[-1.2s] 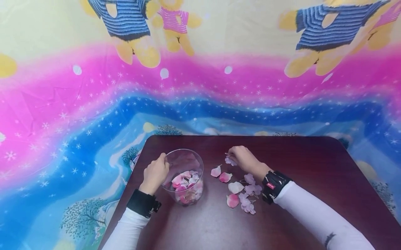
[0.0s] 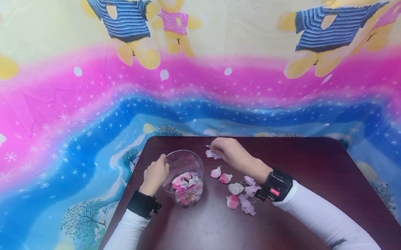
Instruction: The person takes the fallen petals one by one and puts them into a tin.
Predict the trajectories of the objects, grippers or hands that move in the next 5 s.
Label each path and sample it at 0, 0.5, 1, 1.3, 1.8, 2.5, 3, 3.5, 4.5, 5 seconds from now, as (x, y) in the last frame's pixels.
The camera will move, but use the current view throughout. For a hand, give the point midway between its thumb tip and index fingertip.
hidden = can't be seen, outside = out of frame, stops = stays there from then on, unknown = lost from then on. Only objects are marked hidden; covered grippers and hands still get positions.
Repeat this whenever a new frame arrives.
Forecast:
pale lilac blossom: (213, 153) (198, 158) (184, 179) (184, 179) (184, 179) hidden hidden hidden hidden hidden
pale lilac blossom with looped stem: (249, 181) (249, 181) (249, 181) (249, 181) (249, 181) (249, 181) (249, 181) (249, 181) (248, 174) (241, 164)
right hand: (212, 151) (197, 156) (182, 170) (183, 168) unknown

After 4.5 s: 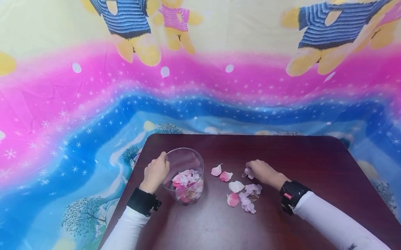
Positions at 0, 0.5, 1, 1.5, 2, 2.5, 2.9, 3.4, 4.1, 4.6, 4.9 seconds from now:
pale lilac blossom with looped stem: (249, 173) (242, 162) (234, 157) (219, 153) (198, 158) (186, 176) (186, 176) (186, 176) hidden hidden hidden
right hand: (248, 173) (241, 164) (233, 159) (219, 154) (198, 157) (185, 165) unknown

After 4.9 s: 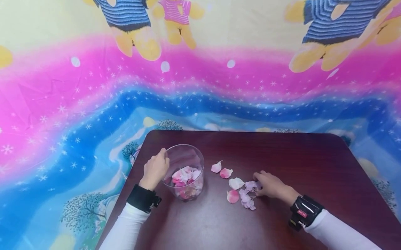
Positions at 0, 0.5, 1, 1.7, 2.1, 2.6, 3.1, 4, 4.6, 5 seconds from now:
pale lilac blossom: (253, 186) (252, 184) (250, 176) (240, 164) (234, 159) (218, 156) (200, 156) (187, 173) (187, 173) hidden
right hand: (256, 189) (259, 186) (256, 178) (247, 165) (240, 159) (226, 156) (208, 155) (186, 162) unknown

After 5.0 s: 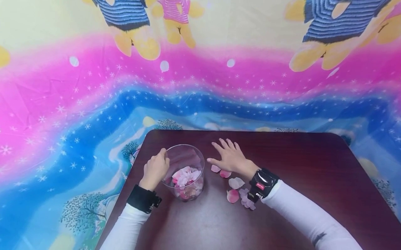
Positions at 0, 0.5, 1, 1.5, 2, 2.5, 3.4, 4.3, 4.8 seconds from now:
deep pink and white petal: (225, 174) (225, 174) (224, 173) (224, 171) (225, 170) (227, 163) (211, 147) (193, 152) (186, 155)
right hand: (211, 151) (222, 166) (225, 173) (228, 171) (227, 172) (229, 164) (214, 148) (197, 153) (185, 158)

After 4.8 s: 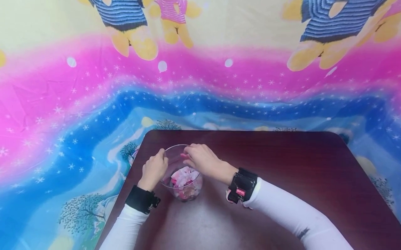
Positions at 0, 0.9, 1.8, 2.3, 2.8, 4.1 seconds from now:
deep pink and white petal: (184, 156) (195, 167) stops
large lilac blossom cluster: (245, 200) (245, 200) (245, 200) (245, 200) (246, 198) (232, 171)
right hand: (184, 158) (193, 151) (235, 176) (244, 197) (248, 196) (239, 175)

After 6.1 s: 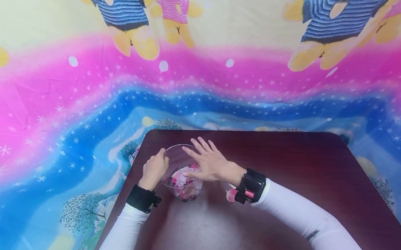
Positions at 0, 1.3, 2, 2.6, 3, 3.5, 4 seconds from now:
light pink and white petal: (215, 167) (215, 167) (214, 168) (216, 167) (217, 162) (211, 148) (200, 147)

